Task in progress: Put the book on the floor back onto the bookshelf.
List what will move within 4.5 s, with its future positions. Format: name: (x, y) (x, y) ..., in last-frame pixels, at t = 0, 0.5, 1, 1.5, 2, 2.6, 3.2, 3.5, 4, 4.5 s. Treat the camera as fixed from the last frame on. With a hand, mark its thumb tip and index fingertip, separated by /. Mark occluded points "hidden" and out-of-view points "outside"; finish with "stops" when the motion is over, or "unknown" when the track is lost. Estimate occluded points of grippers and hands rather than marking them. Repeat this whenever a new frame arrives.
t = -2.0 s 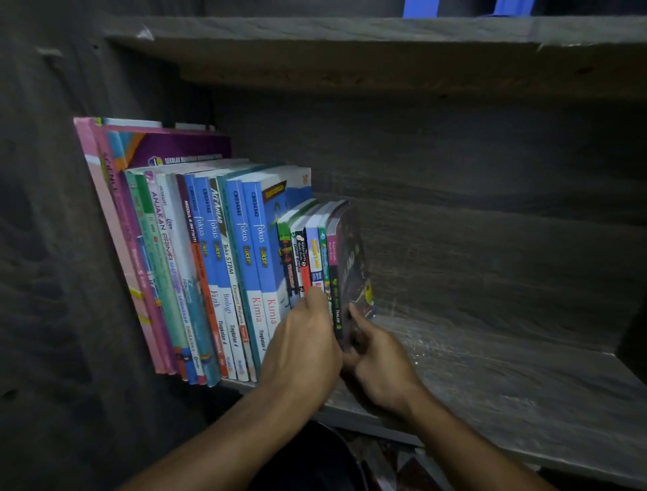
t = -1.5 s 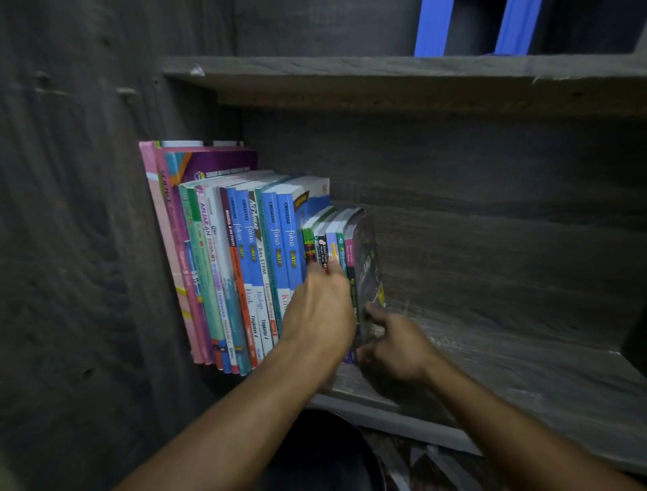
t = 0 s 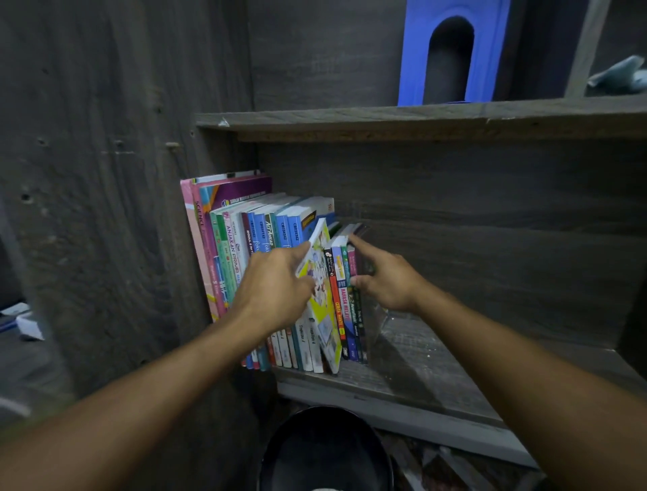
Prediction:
yellow and white comic book: (323, 296) (320, 285) (361, 290) (349, 292) (349, 282) (361, 301) (410, 284) (374, 296) (366, 290) (367, 289)
dark book with pink-topped spine: (357, 299) (377, 296) (383, 287) (365, 288) (365, 291) (354, 306) stops
left hand: (310, 274)/(304, 236) (289, 224)/(295, 182) (353, 275)/(337, 248) (339, 284)/(346, 237) (361, 277)/(344, 264) (370, 261)/(383, 233) (404, 256)/(420, 233) (381, 273)/(369, 237) (334, 265)/(349, 249) (336, 262)/(338, 245)
right hand: (351, 278)/(348, 230) (373, 262)/(373, 254) (380, 291)/(381, 253) (351, 337)/(369, 289) (352, 347)/(369, 298) (353, 369)/(363, 309) (393, 352)/(407, 302) (362, 353)/(372, 314) (357, 355)/(366, 307) (363, 363)/(365, 317)

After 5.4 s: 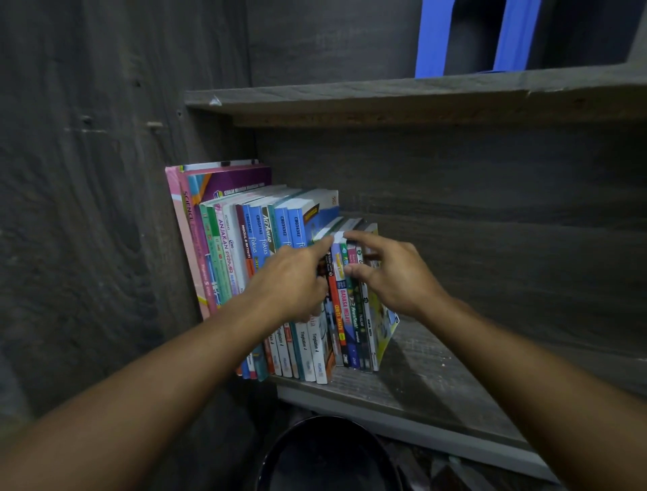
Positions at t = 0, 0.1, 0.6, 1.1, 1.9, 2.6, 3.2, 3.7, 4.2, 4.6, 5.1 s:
yellow and white comic book: (378, 314) (378, 314) (378, 314) (392, 315) (403, 309) (378, 290) (380, 308) (380, 308) (403, 304) (405, 302) (378, 290)
red and black Cerita Hantu book: (336, 304) (336, 304) (336, 304) (327, 320) (357, 292) (349, 304) (349, 304) (341, 297) (328, 301) (373, 282) (368, 303)
dark book with pink-topped spine: (359, 307) (359, 307) (359, 307) (386, 315) (400, 309) (369, 302) stops
left hand: (327, 275)/(333, 223) (329, 277)/(332, 223) (335, 277)/(326, 256) (313, 273)/(310, 249) (348, 266)/(336, 247) (346, 263)/(333, 223) (341, 263)/(335, 228) (335, 269)/(314, 244) (296, 181)/(303, 163) (360, 239)/(357, 231) (359, 270)/(349, 245)
right hand: (347, 261)/(344, 225) (346, 262)/(345, 225) (346, 259)/(346, 225) (373, 255)/(374, 240) (385, 260)/(387, 240) (357, 365)/(367, 325) (351, 254)/(355, 213) (358, 268)/(357, 234) (403, 267)/(406, 252) (404, 271)/(404, 244) (366, 363)/(373, 314)

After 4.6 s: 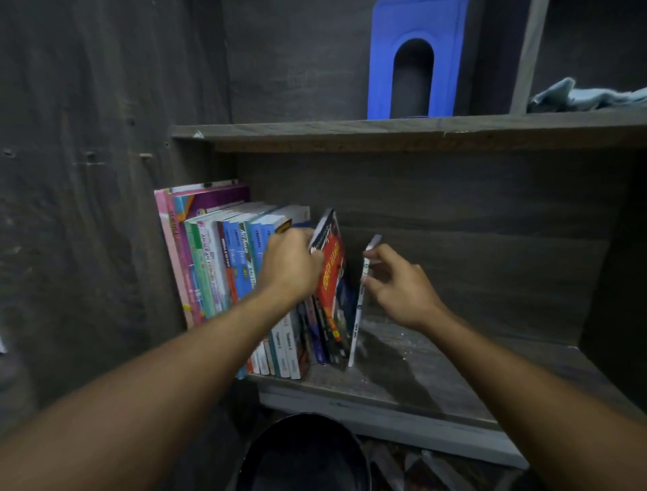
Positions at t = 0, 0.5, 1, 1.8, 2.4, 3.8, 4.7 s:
yellow and white comic book: (362, 301) (344, 293) (339, 291) (338, 290) (347, 294) stops
red and black Cerita Hantu book: (333, 283) (330, 304) stops
left hand: (322, 249)/(321, 242) (325, 275)/(316, 254) (321, 263)/(315, 252) (314, 289)/(306, 235) (347, 370)/(346, 319) outside outside
right hand: (362, 275)/(362, 252) (334, 358)/(342, 315) (325, 354)/(336, 307) (338, 342)/(337, 310) (372, 386)/(368, 316) outside outside

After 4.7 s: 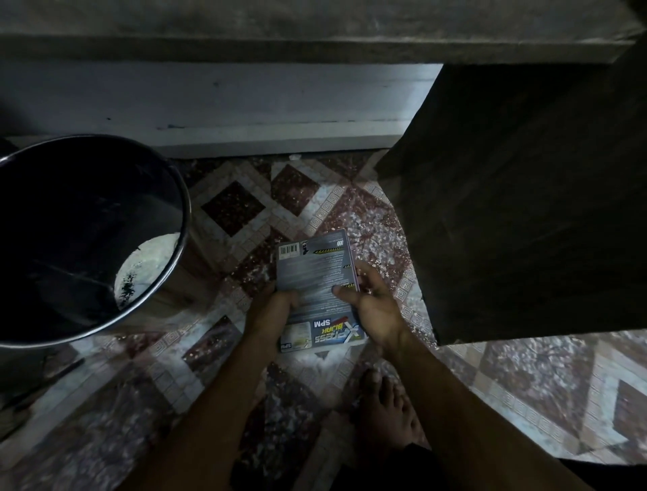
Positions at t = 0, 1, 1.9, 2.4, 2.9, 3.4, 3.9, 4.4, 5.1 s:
grey SPM revision book: (317, 291) (378, 438) hidden hidden hidden hidden hidden hidden hidden
thick purple novel: hidden (350, 432) (334, 63) (331, 72) (319, 107) (316, 22) outside outside outside
left hand: (300, 306)/(306, 287) (315, 290)/(297, 263) outside outside outside unknown
right hand: (333, 294)/(343, 265) (398, 292)/(406, 236) outside outside outside outside outside outside outside

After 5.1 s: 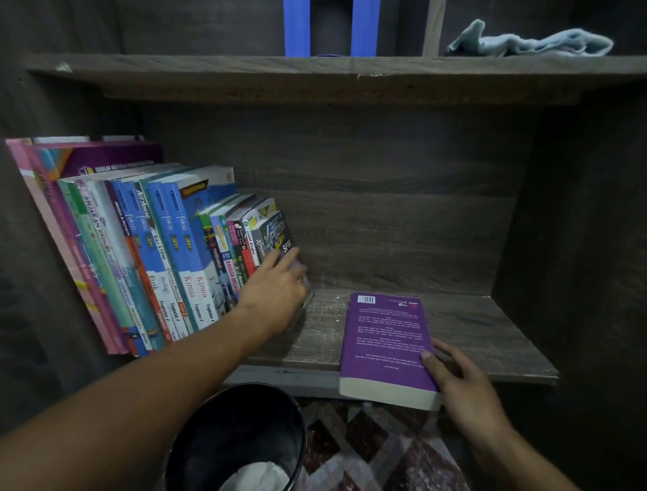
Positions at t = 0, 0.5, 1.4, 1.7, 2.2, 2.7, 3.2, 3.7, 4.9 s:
grey SPM revision book: (280, 258) (276, 257) (258, 235) stops
thick purple novel: (388, 346) (387, 346) (401, 299) (371, 278) (314, 274) (298, 267) (299, 269) (299, 267) (295, 264)
left hand: (294, 301)/(304, 282) (289, 312)/(290, 278) (364, 301)/(362, 272) (368, 245)/(347, 238) (315, 232)/(288, 235) (265, 233)/(253, 211) (264, 235)/(248, 221) (254, 257)/(252, 219) (261, 286)/(261, 249)
right hand: (423, 349)/(425, 337) (422, 353)/(424, 338) (445, 287)/(426, 291) (343, 336)/(365, 295) (298, 317)/(316, 270) (286, 300)/(303, 260) (281, 324)/(295, 284) (287, 308)/(293, 284) (286, 302)/(278, 252)

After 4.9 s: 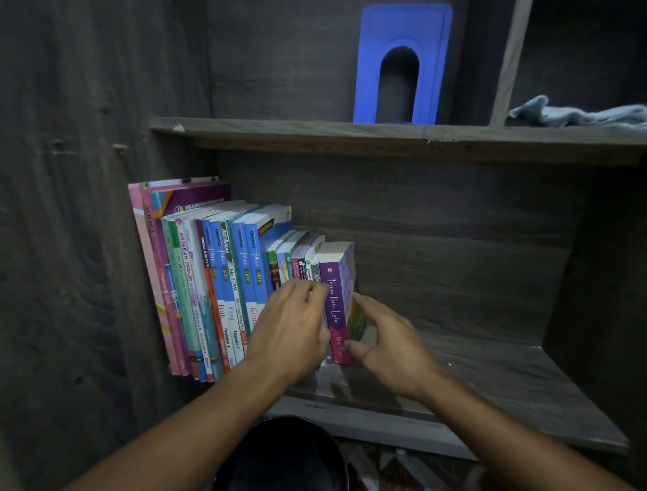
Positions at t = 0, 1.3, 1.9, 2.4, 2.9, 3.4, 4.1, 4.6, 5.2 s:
blue metal bookend: (401, 66) (401, 66) (395, 86) (388, 75) (397, 60) (424, 41) (440, 219) (430, 308) (416, 325)
left hand: (322, 322)/(323, 287) (390, 26)/outside (376, 51)/(353, 43) (361, 41)/(361, 41) (362, 14)/(366, 14) outside (397, 181)/(397, 179) (401, 269)/(403, 273) (428, 272)/(417, 287)
right hand: (347, 340)/(340, 292) (399, 49)/outside (412, 70)/outside (417, 43)/outside (428, 7)/outside outside (491, 184)/(503, 139) (455, 296)/(463, 278) (428, 321)/(430, 307)

